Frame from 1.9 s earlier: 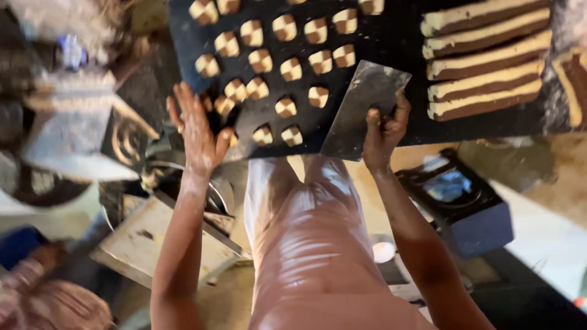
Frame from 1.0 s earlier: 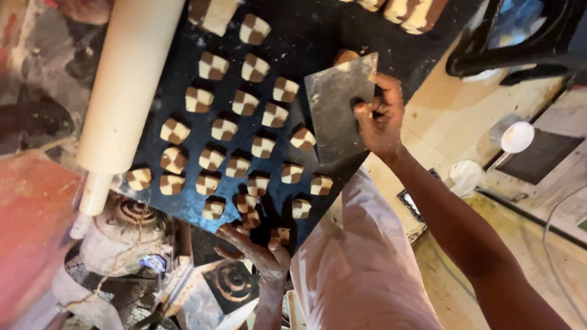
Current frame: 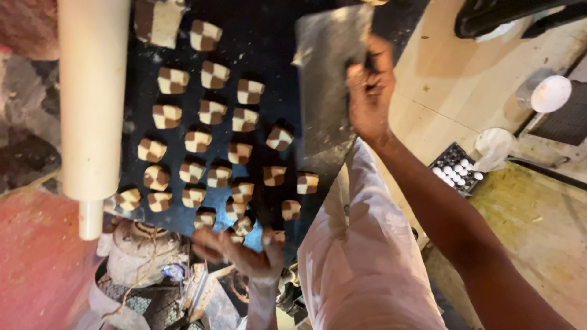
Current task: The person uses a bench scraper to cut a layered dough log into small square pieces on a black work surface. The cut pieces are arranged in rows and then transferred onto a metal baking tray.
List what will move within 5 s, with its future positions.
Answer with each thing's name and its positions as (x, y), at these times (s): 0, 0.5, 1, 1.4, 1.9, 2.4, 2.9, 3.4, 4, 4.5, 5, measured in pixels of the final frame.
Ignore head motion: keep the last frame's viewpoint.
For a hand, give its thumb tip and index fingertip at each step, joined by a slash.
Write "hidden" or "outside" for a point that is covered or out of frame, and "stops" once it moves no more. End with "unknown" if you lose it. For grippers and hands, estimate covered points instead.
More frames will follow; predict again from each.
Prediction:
metal bench scraper: (328, 78) (350, 72) (346, 67) (338, 67) (339, 74) (338, 75) (338, 74) (335, 76) (334, 80) (323, 54) (298, 68)
checkered dough log end: (301, 57) (301, 57) (301, 57) (301, 57) (301, 57) (301, 57) (301, 57) (301, 57) (301, 57) (281, 81) (303, 87)
left hand: (264, 233)/(221, 228) (298, 107)/(278, 72) (306, 98)/(275, 56) (303, 99)/(270, 52) (303, 104)/(276, 56) (301, 105)/(274, 56) (304, 104)/(272, 55) (301, 104)/(272, 55) (301, 105)/(271, 60) (301, 104)/(264, 80) (313, 100)/(291, 75)
right hand: (349, 68)/(354, 46) (384, 61)/(373, 39) (380, 57)/(371, 33) (373, 60)/(364, 36) (377, 64)/(371, 38) (375, 66)/(368, 39) (373, 65)/(365, 38) (369, 66)/(361, 41) (371, 66)/(361, 41) (318, 64)/(336, 13) (292, 62)/(275, 5)

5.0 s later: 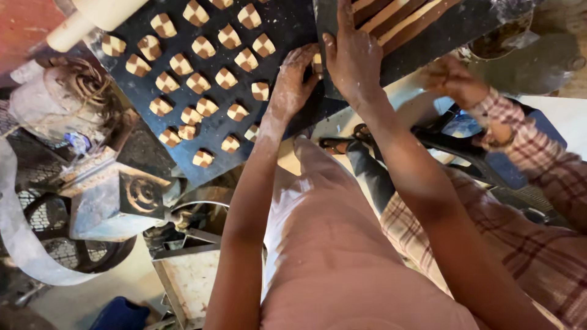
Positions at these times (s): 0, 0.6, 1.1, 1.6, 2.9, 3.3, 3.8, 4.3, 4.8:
metal bench scraper: (327, 41) (326, 51) (325, 52) (330, 39) (349, 65) (340, 70) (315, 61) (306, 54) (340, 56)
checkered dough log end: (317, 62) (315, 63) (316, 64) (308, 69) (314, 73) (314, 73) (305, 70) (307, 69) (309, 69)
checkered dough piece: hidden hidden hidden hidden (138, 91) (129, 74) stops
left hand: (316, 76)/(318, 46) (317, 77)/(316, 48) (315, 76)/(316, 48) (307, 82)/(307, 52) (137, 109)/(92, 69) (286, 100)/(276, 69) (308, 86)/(304, 57) (305, 87)/(301, 57) (300, 92)/(291, 47)
right hand: (326, 36)/outside (325, 28)/(337, 19) (324, 28)/(332, 19) (328, 20)/outside (355, 64)/(383, 12) (338, 50)/(354, 22) (309, 34)/(319, 33) (303, 34)/(309, 27) (345, 21)/outside

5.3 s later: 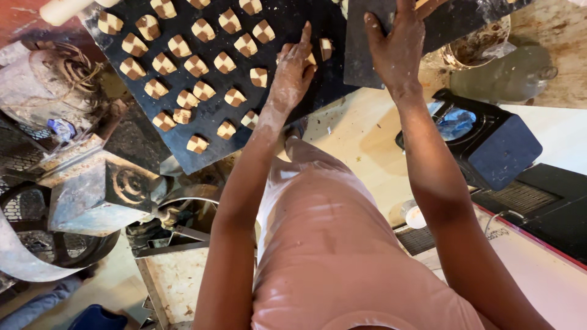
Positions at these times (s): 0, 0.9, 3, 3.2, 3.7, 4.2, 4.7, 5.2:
metal bench scraper: (365, 44) (334, 40) hidden hidden hidden outside outside hidden
checkered dough log end: (326, 49) (324, 53) (309, 52) (309, 52) (276, 68) (242, 85) (200, 127) hidden
checkered dough piece: (310, 59) hidden (289, 71) (289, 71) (276, 89) (209, 150) hidden hidden
left hand: (312, 70)/(307, 23) (322, 67)/(323, 37) (235, 109)/(223, 91) (243, 123)/(231, 103) (281, 99)/(262, 56) (215, 154)/(174, 133) (167, 178)/(123, 156) (190, 146)/(165, 131)
right hand: (372, 17)/outside (336, 43)/outside unknown

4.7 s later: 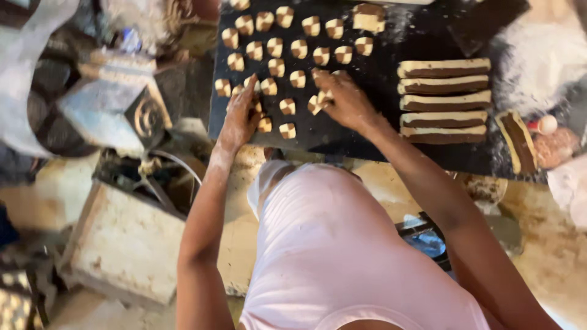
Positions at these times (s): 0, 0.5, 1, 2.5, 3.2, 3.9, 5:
metal baking tray: (127, 243) (127, 243) (127, 243) (116, 281) (394, 78) (463, 74) (451, 131)
left hand: (255, 116)/(251, 77) (305, 103)/(301, 81) (228, 154)/(215, 144) (217, 319)/(202, 317) (297, 134)/(298, 132) (388, 71)/(380, 66) (288, 106)/(287, 71)
right hand: (320, 107)/(316, 69) (364, 103)/(360, 86) (305, 114)/(302, 92) (157, 185)/(138, 152) (513, 108)/(509, 109) (553, 99)/(561, 102) (311, 106)/(304, 80)

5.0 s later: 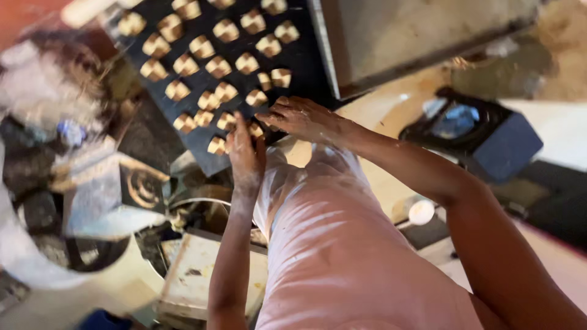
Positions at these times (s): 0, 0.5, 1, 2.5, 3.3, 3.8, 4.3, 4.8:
left hand: (259, 137)/(234, 111) (365, 47)/outside (328, 86)/(316, 49) (399, 63)/(410, 24) (215, 103)/(156, 79) (437, 52)/(446, 19) (458, 57)/(459, 27) (178, 115)/(101, 88)
right hand: (280, 126)/(256, 110) (415, 46)/(403, 35) (367, 37)/(371, 16) unknown

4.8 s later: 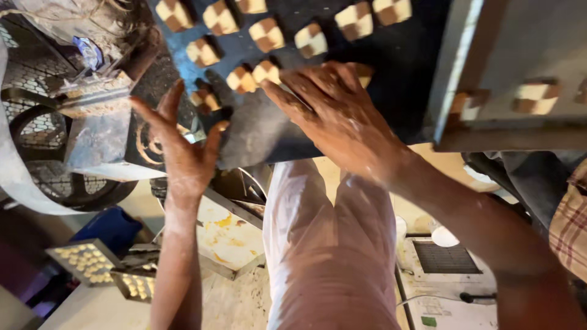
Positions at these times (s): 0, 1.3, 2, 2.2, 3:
left hand: (223, 121)/(132, 97) (416, 102)/(432, 45) (354, 116)/(319, 85) (347, 125)/(354, 84) (584, 129)/outside
right hand: (305, 115)/(272, 82) (524, 127)/(562, 82) (384, 136)/(407, 80) (508, 161)/outside unknown

